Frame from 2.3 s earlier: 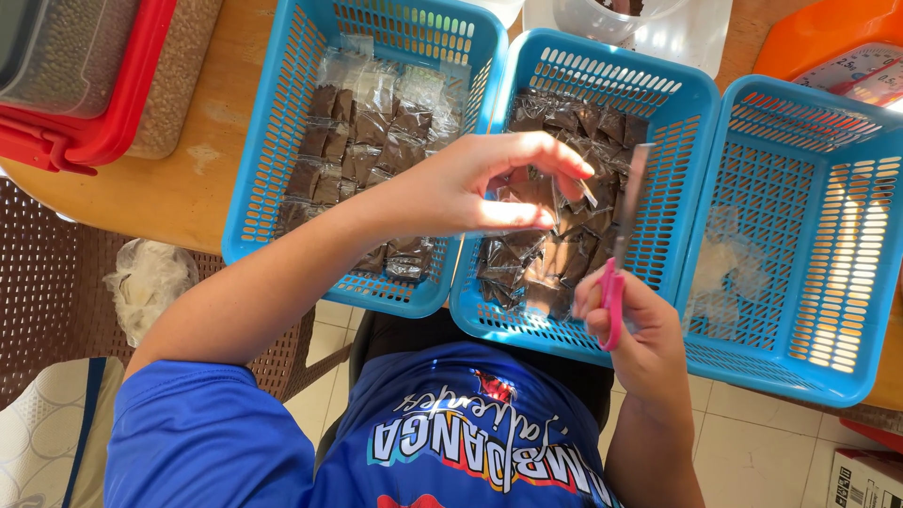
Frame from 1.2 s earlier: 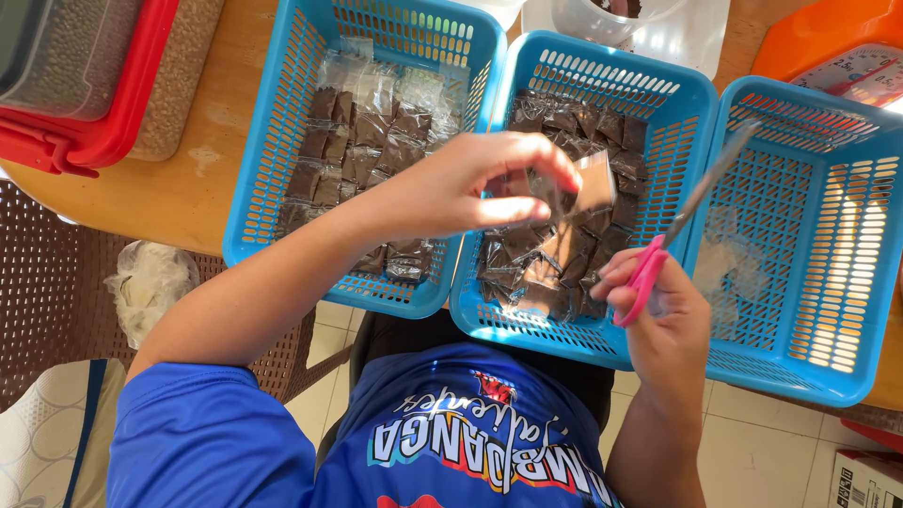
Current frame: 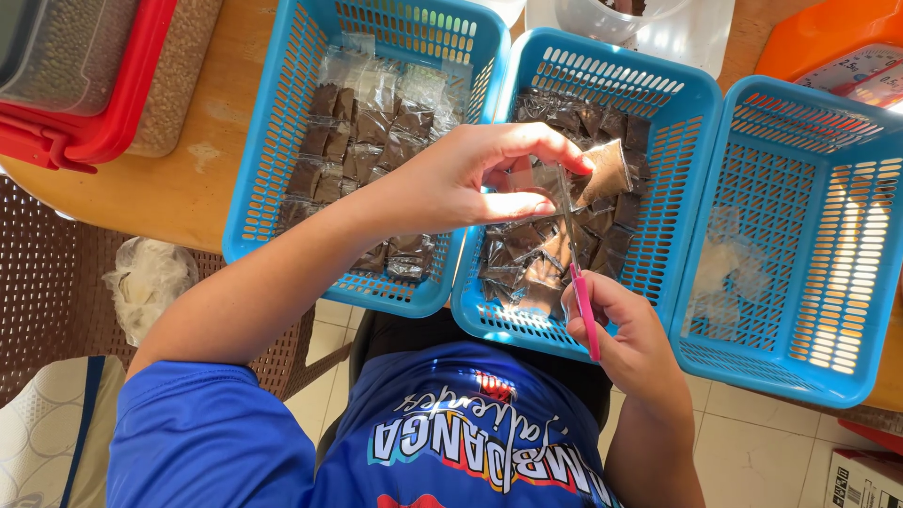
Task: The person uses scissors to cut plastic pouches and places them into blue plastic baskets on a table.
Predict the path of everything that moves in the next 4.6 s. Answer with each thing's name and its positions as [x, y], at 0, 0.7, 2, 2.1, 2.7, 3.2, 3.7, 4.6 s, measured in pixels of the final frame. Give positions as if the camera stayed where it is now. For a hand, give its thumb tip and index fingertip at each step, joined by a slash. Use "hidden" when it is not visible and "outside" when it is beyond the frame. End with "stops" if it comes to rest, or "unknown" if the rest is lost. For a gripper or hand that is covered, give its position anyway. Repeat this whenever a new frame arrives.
pink-handled scissors: [574, 265] [575, 263] [825, 261] [799, 258] [751, 255] [802, 261] [609, 287] [577, 268]
strip of brown-filled plastic pouches: [571, 181] [570, 181] [753, 240] [750, 257] hidden hidden hidden hidden
strip of brown-filled plastic pouches: hidden hidden hidden hidden [400, 145] [413, 153] [548, 191] [561, 173]
left hand: [553, 211]/[583, 179] [553, 214]/[584, 179] [466, 182]/[482, 149] [417, 183]/[404, 169] [381, 187]/[392, 179] [458, 182]/[442, 162] [558, 167]/[585, 156] [555, 170]/[581, 145]
right hand: [566, 315]/[572, 326] [568, 313]/[573, 323] [772, 275]/[766, 260] [768, 283]/[763, 267] [739, 292]/[735, 296] [750, 285]/[741, 302] [586, 379]/[571, 311] [576, 318]/[565, 325]

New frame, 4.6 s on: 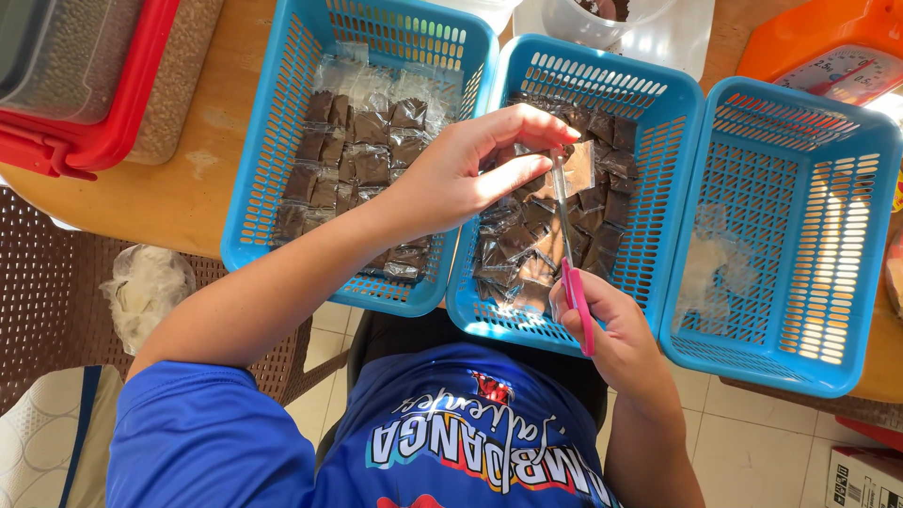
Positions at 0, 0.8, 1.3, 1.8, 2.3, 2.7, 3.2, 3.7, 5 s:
pink-handled scissors: [569, 262] [573, 259] [572, 259] [572, 259] [632, 237] [669, 232] [596, 275] [574, 268] [569, 257]
strip of brown-filled plastic pouches: [550, 169] [552, 166] [548, 170] [547, 170] [553, 209] [557, 213] [535, 151] [541, 159] [544, 164]
left hand: [544, 167]/[568, 142] [546, 168]/[567, 146] [544, 174]/[565, 151] [548, 181]/[569, 154] [560, 213]/[588, 176] [543, 221]/[547, 205] [541, 159]/[531, 157] [540, 170]/[527, 157] [541, 165]/[540, 157]
right hand: [569, 310]/[560, 320] [569, 303]/[565, 319] [567, 301]/[570, 321] [568, 300]/[576, 325] [587, 290]/[565, 251] [623, 279]/[604, 231] [593, 349]/[566, 306] [582, 327]/[560, 321] [562, 307]/[564, 324]

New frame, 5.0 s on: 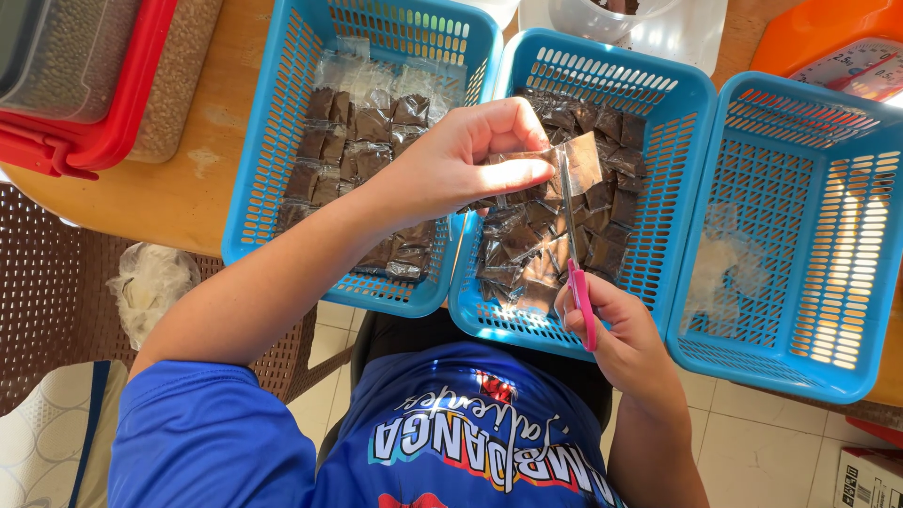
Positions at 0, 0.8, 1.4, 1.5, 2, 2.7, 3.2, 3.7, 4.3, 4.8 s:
pink-handled scissors: [573, 260] [574, 263] [575, 263] [575, 263] [604, 253] [680, 233] [562, 277] [580, 275] [575, 272] [572, 266]
strip of brown-filled plastic pouches: [547, 165] [547, 170] [546, 169] [535, 168] [537, 174] [566, 197] [532, 142] [538, 148] [527, 174] [539, 173]
left hand: [545, 166]/[543, 158] [548, 175]/[548, 157] [547, 169]/[549, 157] [548, 174]/[550, 161] [553, 179]/[554, 166] [556, 204]/[560, 201] [544, 149]/[526, 139] [541, 158]/[522, 162] [540, 171]/[540, 165] [544, 177]/[553, 162]
right hand: [565, 311]/[567, 328] [567, 313]/[571, 332] [565, 308]/[573, 332] [566, 310]/[572, 332] [587, 303]/[580, 323] [631, 284]/[610, 235] [570, 348]/[548, 318] [592, 346]/[561, 323] [589, 340]/[566, 333] [584, 330]/[566, 330]

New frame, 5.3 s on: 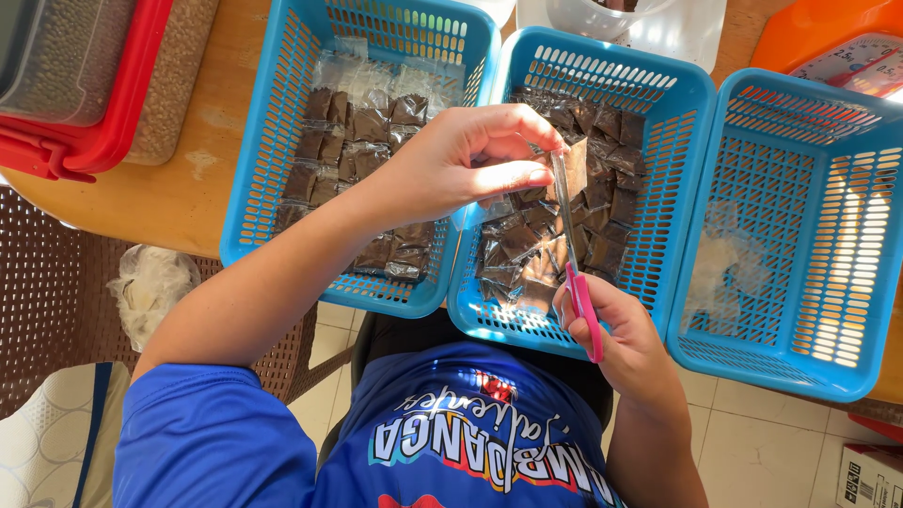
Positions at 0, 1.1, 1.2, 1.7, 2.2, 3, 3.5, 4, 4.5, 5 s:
pink-handled scissors: [573, 262] [571, 262] [571, 262] [604, 245] [677, 223] [559, 265] [567, 254] stops
strip of brown-filled plastic pouches: [539, 172] [538, 174] [524, 177] [548, 225] [568, 189] [568, 132] [572, 151] [580, 162] stops
left hand: [545, 179]/[555, 156] [547, 186]/[554, 163] [546, 187]/[565, 166] [559, 233]/[582, 199] [554, 192]/[566, 189] [537, 138]/[526, 140] [546, 166]/[524, 156] [551, 175]/[531, 168] [553, 174]/[530, 166] [552, 173]/[522, 164]
right hand: [578, 321]/[568, 328] [566, 313]/[572, 329] [568, 312]/[564, 318] [574, 296]/[561, 252] [628, 270]/[613, 236] [561, 334]/[547, 318] [566, 315]/[550, 309] [564, 309]/[558, 315] [560, 308]/[557, 314] [558, 298]/[560, 315]

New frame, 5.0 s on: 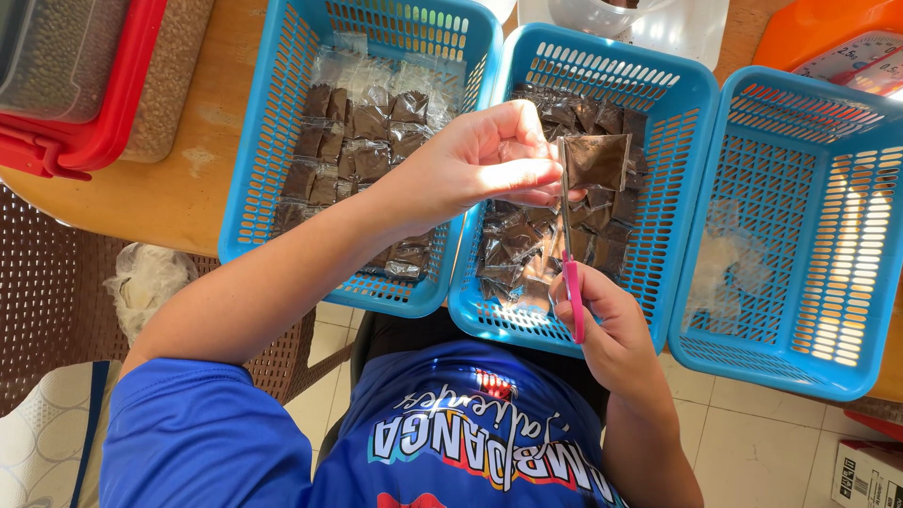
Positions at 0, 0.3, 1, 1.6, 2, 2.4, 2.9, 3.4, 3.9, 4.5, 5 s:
pink-handled scissors: [567, 251] [567, 251] [616, 248] [823, 244] [749, 250] [796, 246] [745, 258] [580, 285] [575, 275] [585, 259] [585, 256]
strip of brown-filled plastic pouches: [584, 162] [584, 173] [555, 216] [773, 254] hidden hidden hidden hidden hidden hidden hidden
strip of brown-filled plastic pouches: hidden hidden hidden hidden [417, 161] [429, 176] [536, 184] [585, 151] [572, 142] [579, 171] [579, 172]
left hand: [554, 173]/[523, 163] [552, 180]/[532, 174] [566, 226]/[559, 217] [390, 147]/[385, 123] [389, 194]/[427, 180] [427, 182]/[416, 167] [551, 185]/[524, 181] [585, 141]/[572, 143] [566, 130]/[546, 139] [583, 163]/[558, 163] [584, 164]/[560, 165]
right hand: [559, 298]/[560, 315] [560, 301]/[559, 313] [575, 296]/[561, 256] [788, 276]/[793, 255] [741, 288]/[740, 284] [779, 284]/[779, 283] [690, 300]/[693, 300] [586, 370]/[558, 336] [573, 350]/[557, 326] [585, 319]/[561, 316] [581, 314]/[563, 319]

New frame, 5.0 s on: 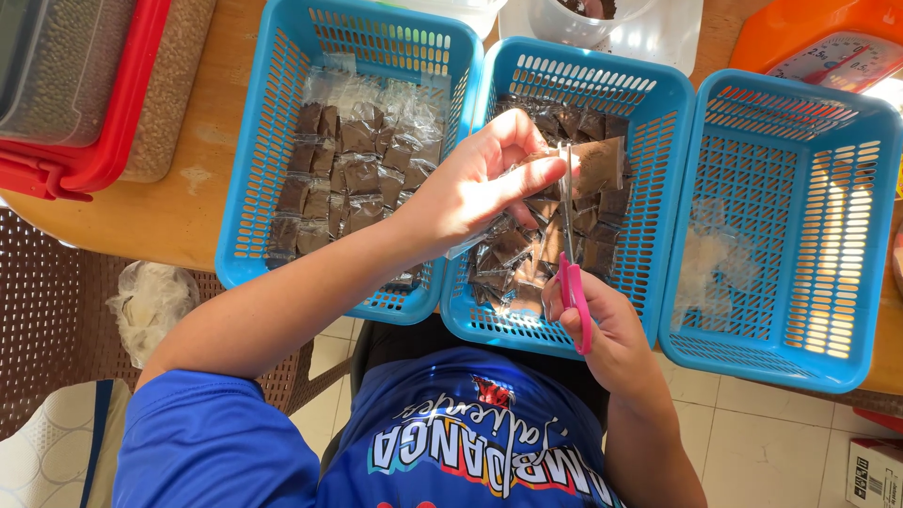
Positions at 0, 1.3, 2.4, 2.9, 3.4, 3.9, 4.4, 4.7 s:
pink-handled scissors: [569, 257] [645, 239] [631, 242] [573, 266] [576, 262] stops
strip of brown-filled plastic pouches: [556, 175] [547, 202] [560, 166] [555, 163] [563, 178] [562, 177] [562, 174] [542, 175]
left hand: [559, 167]/[538, 170] [567, 197]/[559, 187] [550, 160]/[551, 156] [543, 160]/[530, 157] [554, 177]/[553, 173] [551, 171]/[550, 170] [550, 171]/[547, 168] [559, 168]/[556, 169]
right hand: [566, 312]/[552, 319] [591, 291]/[567, 272] [590, 306]/[588, 303] [578, 337]/[553, 314] [571, 324]/[558, 315] [567, 317]/[559, 321] [565, 314]/[569, 329] [566, 310]/[568, 328]

